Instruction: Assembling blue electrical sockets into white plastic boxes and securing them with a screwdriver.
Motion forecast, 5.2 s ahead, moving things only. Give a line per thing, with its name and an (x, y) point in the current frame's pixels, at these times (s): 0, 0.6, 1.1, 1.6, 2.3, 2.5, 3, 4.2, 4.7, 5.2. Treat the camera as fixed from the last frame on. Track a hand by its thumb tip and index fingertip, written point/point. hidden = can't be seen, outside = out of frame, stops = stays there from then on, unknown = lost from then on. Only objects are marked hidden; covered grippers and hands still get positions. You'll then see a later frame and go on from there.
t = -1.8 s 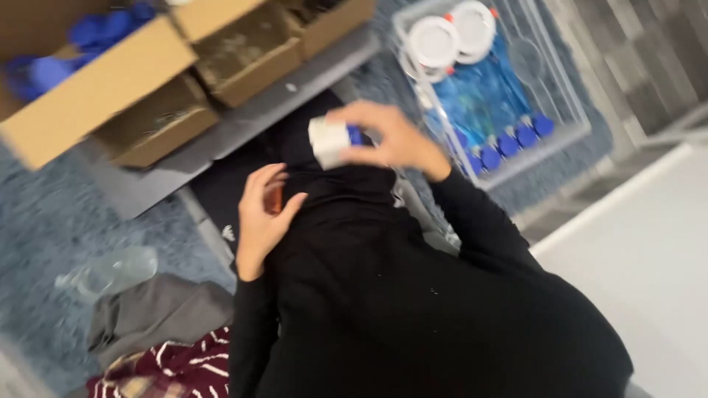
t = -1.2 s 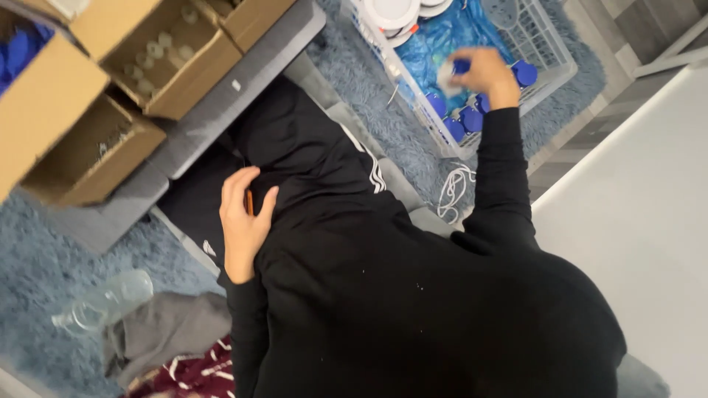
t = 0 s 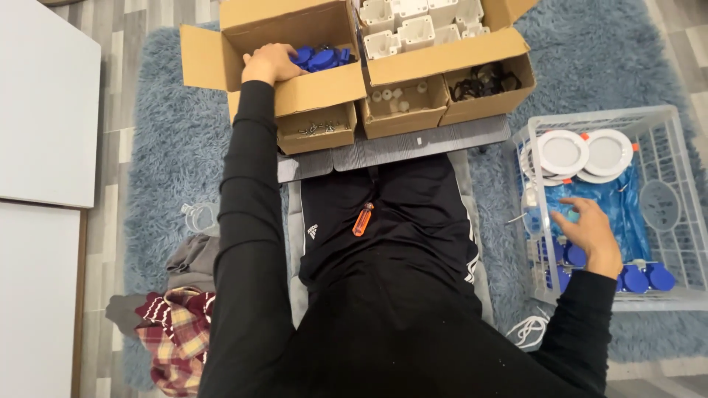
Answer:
blue socket with black terminal back: hidden hidden hidden (300, 9) (329, 154) (344, 164) (356, 161) stops
black rubber gasket: hidden hidden hidden hidden hidden hidden hidden (408, 143) (362, 173) (363, 174)
left hand: (307, 78)/(294, 57) (310, 71)/(309, 40) (320, 59)/(331, 42) (319, 26)/outside (338, 155)/(326, 143) (357, 173)/(342, 161) (366, 176)/(358, 168) (373, 173)/(372, 154) (354, 179)/(356, 177) (353, 177)/(354, 178)
right hand: (555, 217)/(561, 203) (540, 190)/(543, 181) (519, 181)/(521, 174) (518, 170)/(519, 162) (461, 84)/(469, 98) (451, 81)/(473, 94) (444, 77)/(474, 77) (419, 134)/(416, 132) (375, 172)/(373, 171) (374, 173)/(372, 170)

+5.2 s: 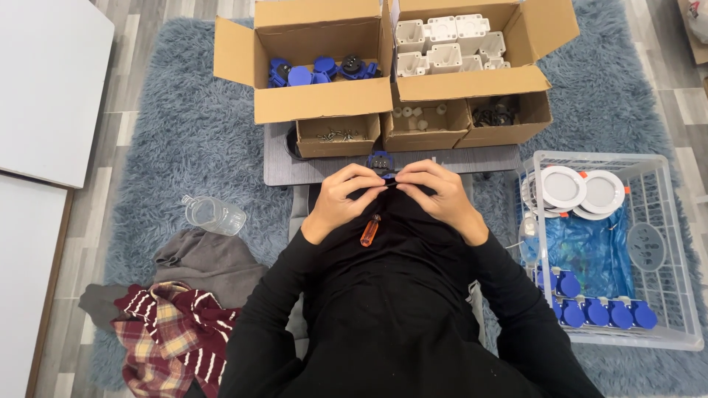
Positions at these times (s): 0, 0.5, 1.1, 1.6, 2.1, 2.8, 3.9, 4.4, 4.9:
black rubber gasket: (391, 181) (392, 184) (388, 172) (386, 170) (386, 168) (385, 171) (382, 174) (379, 173) (387, 178)
left hand: (380, 184)/(382, 184) (381, 184)/(381, 186) (379, 169)/(380, 170) (378, 168)/(379, 169) (378, 168)/(378, 170) (384, 176)/(378, 170) (391, 184)/(375, 159) (388, 183)/(372, 158) (392, 188)/(382, 161)
right hand: (401, 182)/(399, 179) (405, 184)/(404, 182) (400, 170)/(399, 168) (397, 168)/(396, 167) (397, 165)/(396, 165) (401, 170)/(396, 168) (401, 176)/(395, 174) (398, 177)/(394, 174) (406, 167)/(400, 161)

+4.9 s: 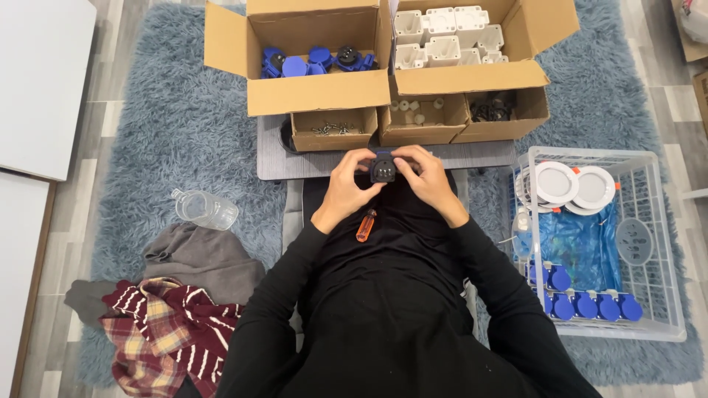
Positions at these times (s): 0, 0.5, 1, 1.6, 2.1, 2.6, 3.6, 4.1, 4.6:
blue socket with black terminal back: (383, 168) (386, 172) (387, 181) (376, 179) (361, 175) (360, 182) (376, 223) (383, 220) (383, 244)
black rubber gasket: (378, 172) (383, 177) (387, 182) (376, 184) (363, 178) (361, 185) hidden hidden hidden
white plastic box: hidden hidden hidden (466, 29) (472, 15) (472, 16) (394, 202) (399, 209) (388, 224)
left hand: (384, 182)/(374, 155) (385, 182)/(381, 160) (378, 176)/(380, 172) (364, 179)/(374, 156) (354, 192)/(353, 153) (354, 201)/(353, 164) (379, 231)/(374, 213) (384, 229)/(383, 210) (388, 262)/(389, 201)
right hand: (398, 161)/(392, 154) (398, 165)/(397, 161) (400, 172)/(398, 168) (397, 158)/(394, 151) (480, 33)/(474, 2) (471, 35)/(481, 4) (406, 202)/(386, 185) (416, 203)/(389, 202) (408, 218)/(379, 206)

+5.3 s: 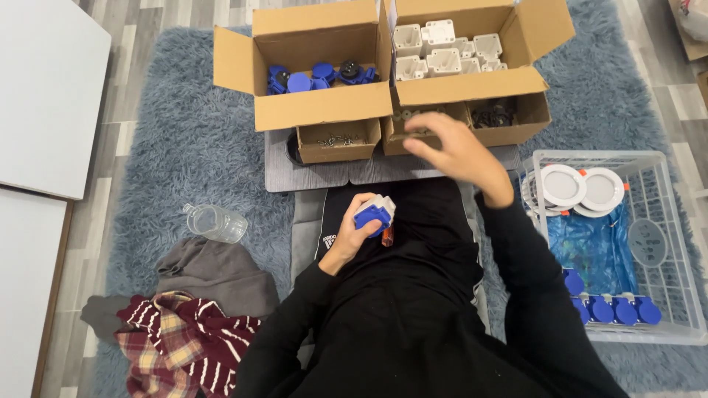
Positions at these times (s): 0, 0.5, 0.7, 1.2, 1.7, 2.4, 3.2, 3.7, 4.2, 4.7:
small white cable gland: hidden hidden hidden hidden (418, 125) (392, 207) (395, 214) stops
left hand: (386, 223)/(381, 199) (390, 217)/(384, 200) (389, 218)/(383, 201) (384, 216)/(381, 199) (380, 212)/(379, 197) (371, 209)/(372, 199) (384, 216)/(379, 204) (388, 221)/(377, 205) (385, 212)/(375, 198) (395, 220)/(379, 205)
right hand: (409, 144)/(406, 129) (396, 133)/(401, 144) (390, 126)/(402, 136) (409, 150)/(410, 137) (417, 131)/(411, 118) (398, 210)/(395, 202) (399, 219)/(396, 212) (397, 217)/(394, 208) (396, 214)/(392, 207) (402, 209)/(395, 215)

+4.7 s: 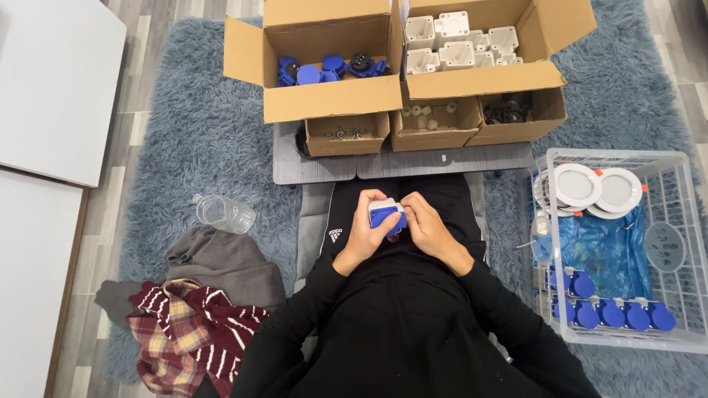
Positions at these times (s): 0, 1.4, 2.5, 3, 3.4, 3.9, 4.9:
orange-handled screwdriver: (394, 237) (458, 189) (413, 119) (437, 110) (446, 109) (453, 114) (485, 106)
blue socket with black terminal back: (385, 218) (389, 159) (395, 161) stops
white plastic box: (387, 207) (382, 174) (392, 174) stops
small metal screw: hidden hidden hidden (342, 127) (344, 124) (344, 129) (374, 145)
left hand: (400, 216)/(385, 201) (401, 179)/(377, 152) (362, 151)/(345, 130) (342, 128)/(344, 120) (341, 126)/(341, 126) (337, 128)/(335, 129) (369, 152)/(364, 147)
right hand: (408, 205)/(400, 211) (456, 193)/(494, 163) (419, 117)/(436, 99) (452, 107)/(473, 92) (462, 105)/(486, 89) (471, 108)/(494, 93) (491, 110)/(534, 70)

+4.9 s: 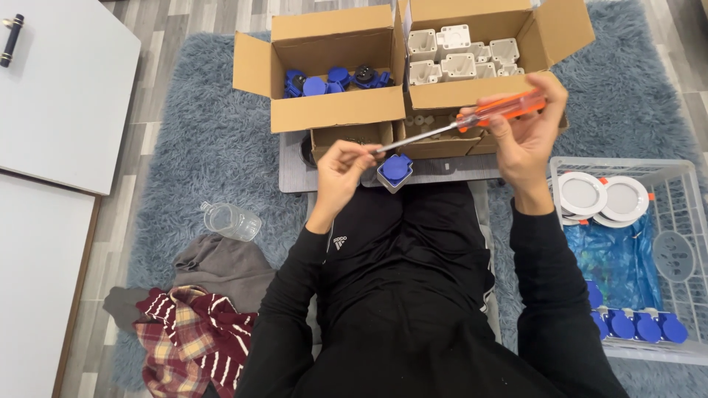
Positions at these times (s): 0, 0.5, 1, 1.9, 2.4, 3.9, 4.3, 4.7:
orange-handled screwdriver: (482, 114) (490, 111) (459, 103) (437, 121) (434, 120) (429, 124) (422, 129) (426, 125)
small metal screw: (375, 151) (423, 163) (407, 153) (405, 172) hidden hidden hidden hidden
left hand: (370, 159)/(365, 154) (401, 193)/(396, 161) (396, 179)/(393, 154) (399, 193)/(396, 169) stops
right hand: (489, 118)/(529, 79) (490, 110)/(522, 64) (460, 98)/(475, 69) (417, 124)/(428, 79) (413, 136)/(424, 83) (408, 134)/(415, 86) (428, 142)/(405, 93) (399, 126)/(415, 88)

